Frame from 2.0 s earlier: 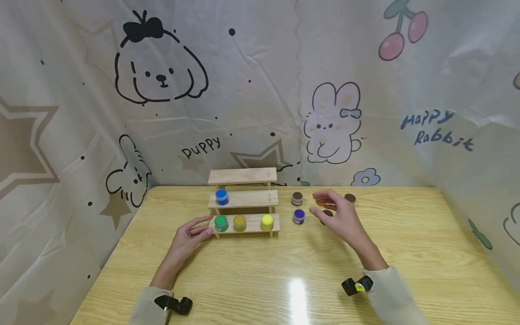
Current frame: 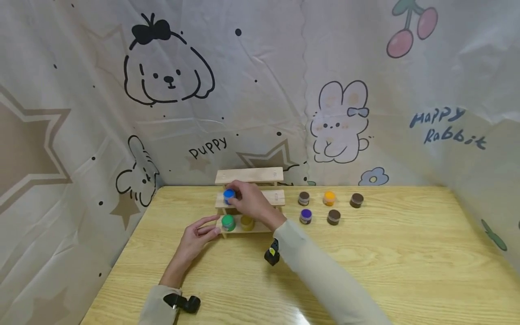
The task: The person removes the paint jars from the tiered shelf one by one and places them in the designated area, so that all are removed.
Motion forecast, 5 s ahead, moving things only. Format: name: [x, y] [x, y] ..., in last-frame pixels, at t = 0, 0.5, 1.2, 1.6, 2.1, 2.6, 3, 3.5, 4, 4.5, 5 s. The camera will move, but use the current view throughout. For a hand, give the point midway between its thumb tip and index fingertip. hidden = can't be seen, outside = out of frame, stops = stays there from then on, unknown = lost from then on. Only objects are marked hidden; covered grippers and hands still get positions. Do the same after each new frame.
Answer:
blue paint jar: [229, 196] [236, 194] [266, 200] [287, 203] [319, 205] [349, 204] [361, 208] [362, 216] stops
right hand: [228, 193] [234, 192] [263, 198] [285, 201] [316, 202] [346, 200] [357, 203] [357, 210] [358, 213] [364, 200] [352, 196]

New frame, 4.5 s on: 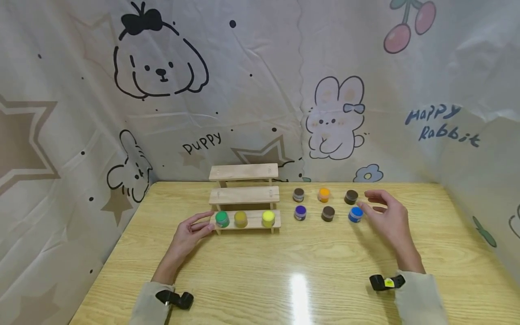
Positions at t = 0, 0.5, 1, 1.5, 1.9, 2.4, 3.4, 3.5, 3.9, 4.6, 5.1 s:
bright yellow paint jar: [268, 218] [268, 218] [268, 218] [268, 218] [268, 218] [268, 219] [269, 222] [272, 223] [287, 228] [302, 232] [302, 233]
right hand: [359, 197] [347, 193] [320, 197] [285, 193] [270, 204] [266, 214] [267, 219] [269, 221] [283, 226] [300, 229] [300, 230]

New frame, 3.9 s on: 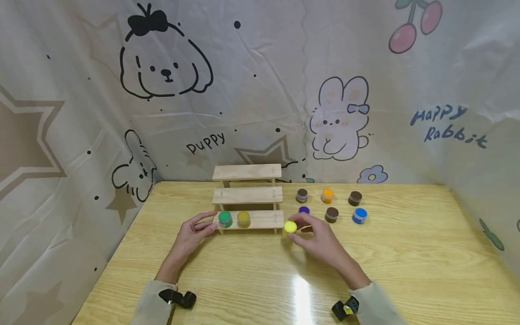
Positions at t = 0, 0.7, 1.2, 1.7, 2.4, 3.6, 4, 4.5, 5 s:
bright yellow paint jar: [290, 228] [306, 233] [305, 233] [306, 233] hidden [306, 234] stops
ochre paint jar: [244, 218] [244, 218] [244, 218] [244, 218] [244, 218] [244, 218] [245, 222] [251, 224] [264, 225]
right hand: [286, 226] [303, 230] [303, 231] [303, 230] [279, 215] [243, 217] [244, 221] [251, 223] [262, 225]

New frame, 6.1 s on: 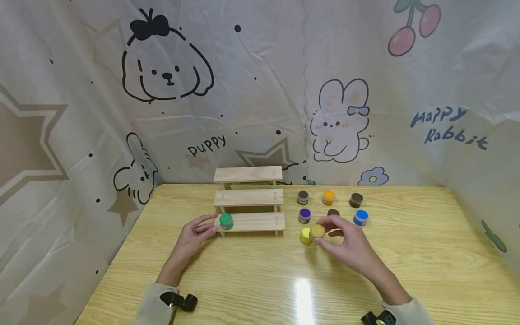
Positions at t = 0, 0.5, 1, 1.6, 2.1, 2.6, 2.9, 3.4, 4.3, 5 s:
ochre paint jar: [317, 233] [331, 233] [336, 235] stops
right hand: [313, 230] [327, 230] [333, 233] [334, 234] [330, 226] [303, 222] [282, 218] [252, 212] [228, 216] [226, 220]

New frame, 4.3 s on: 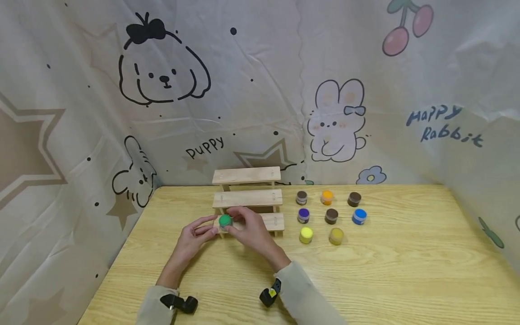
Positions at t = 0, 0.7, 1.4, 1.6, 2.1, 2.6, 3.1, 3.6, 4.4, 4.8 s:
green paint jar: [225, 222] [226, 223] [242, 222] [249, 222] [278, 225] [323, 224] [345, 227] [358, 231] [366, 237] [366, 236]
right hand: [227, 217] [225, 222] [239, 221] [246, 222] [274, 225] [318, 223] [341, 224] [353, 229] [361, 235] [360, 236]

